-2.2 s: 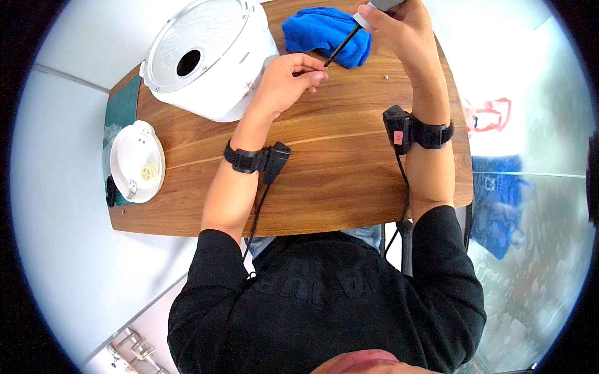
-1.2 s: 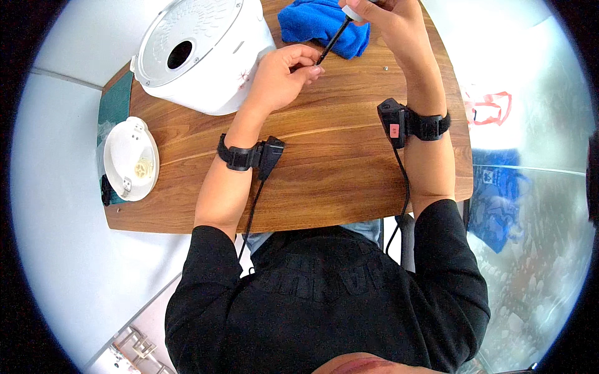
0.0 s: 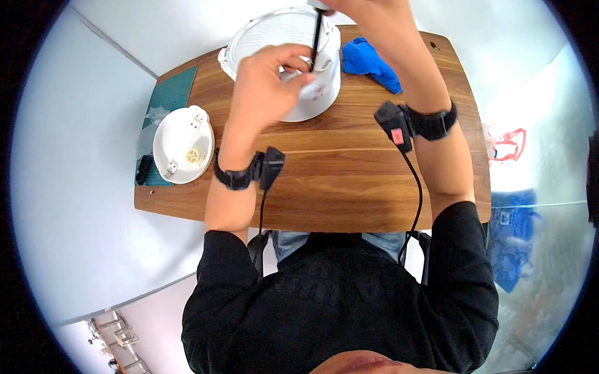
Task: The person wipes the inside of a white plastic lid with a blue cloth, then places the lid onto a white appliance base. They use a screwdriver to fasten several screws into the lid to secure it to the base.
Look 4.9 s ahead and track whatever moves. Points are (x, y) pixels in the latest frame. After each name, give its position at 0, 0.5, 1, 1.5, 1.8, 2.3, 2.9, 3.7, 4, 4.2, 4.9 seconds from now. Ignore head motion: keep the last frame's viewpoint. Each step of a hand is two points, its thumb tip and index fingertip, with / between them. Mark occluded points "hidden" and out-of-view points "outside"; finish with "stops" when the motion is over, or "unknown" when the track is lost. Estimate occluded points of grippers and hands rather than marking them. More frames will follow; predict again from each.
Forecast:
gray-handled screwdriver: (321, 6) (270, 24) (275, 28) (274, 30) (272, 43) (269, 37) (269, 39) (277, 37) (270, 43) (275, 44) (278, 49)
left hand: (313, 75)/(313, 57) (295, 59)/(295, 48) (297, 52)/(294, 48) (295, 48)/(297, 45) (297, 47)/(296, 46) (298, 45)/(296, 45) (300, 45)/(299, 41) (303, 47)/(298, 47) (301, 45)/(296, 47) (299, 44)/(298, 44) (292, 43)/(302, 46)
right hand: outside outside outside outside (253, 8)/outside (259, 1)/outside (263, 6)/outside outside outside (273, 0)/outside (275, 2)/outside

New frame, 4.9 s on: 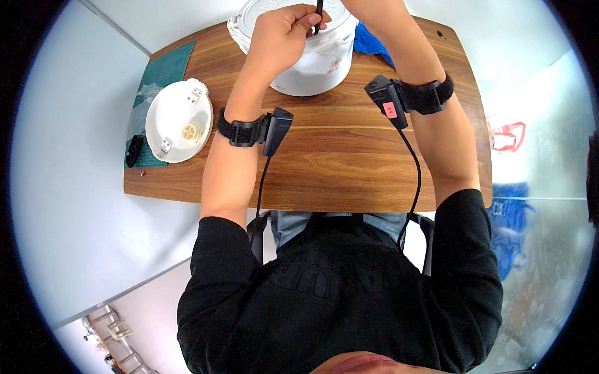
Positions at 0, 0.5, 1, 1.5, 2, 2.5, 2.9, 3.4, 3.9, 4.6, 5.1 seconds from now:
gray-handled screwdriver: (320, 5) outside outside (459, 21) (427, 101) (415, 106) (415, 103) (398, 97) stops
white rice cooker with inner lid: (299, 40) (299, 40) (299, 40) (299, 40) (299, 40) (299, 40) (299, 40) (299, 40) (300, 37) (317, 37) (321, 38)
left hand: (309, 14)/(317, 18) (312, 18)/(321, 19) (314, 36)/(320, 15) (323, 22)/(327, 7) (409, 116)/(405, 96) (402, 135)/(400, 117) (398, 129)/(400, 110) (262, 49)/(249, 34) (261, 38)/(243, 15) (283, 69)/(286, 37) (288, 46)/(288, 20)
right hand: outside outside outside (423, 25)/(435, 0) (430, 94)/(424, 89) (420, 98)/(413, 95) (420, 101)/(409, 93) (375, 73)/(363, 41) (324, 66)/(320, 32) (367, 27)/(379, 11) (346, 28)/(376, 8)

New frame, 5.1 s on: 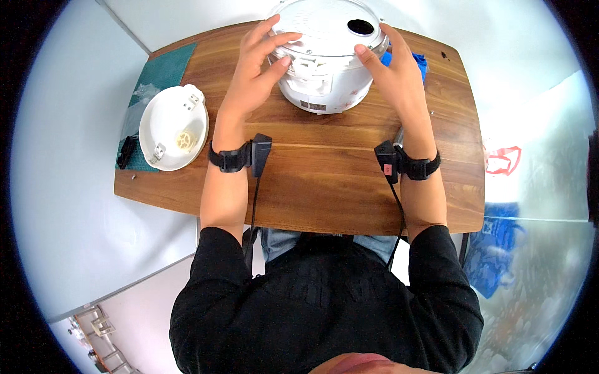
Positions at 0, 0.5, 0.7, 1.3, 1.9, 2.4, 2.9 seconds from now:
left hand: (292, 62)/(294, 34) (305, 75)/(306, 43) (313, 76)/(314, 42) (310, 68)/(306, 31) (312, 68)/(308, 35) (327, 69)/(329, 47) (329, 64)/(324, 51)
right hand: (354, 47)/(385, 28) (357, 49)/(377, 19) (357, 49)/(374, 18) (359, 62)/(369, 42) (344, 68)/(351, 56) stops

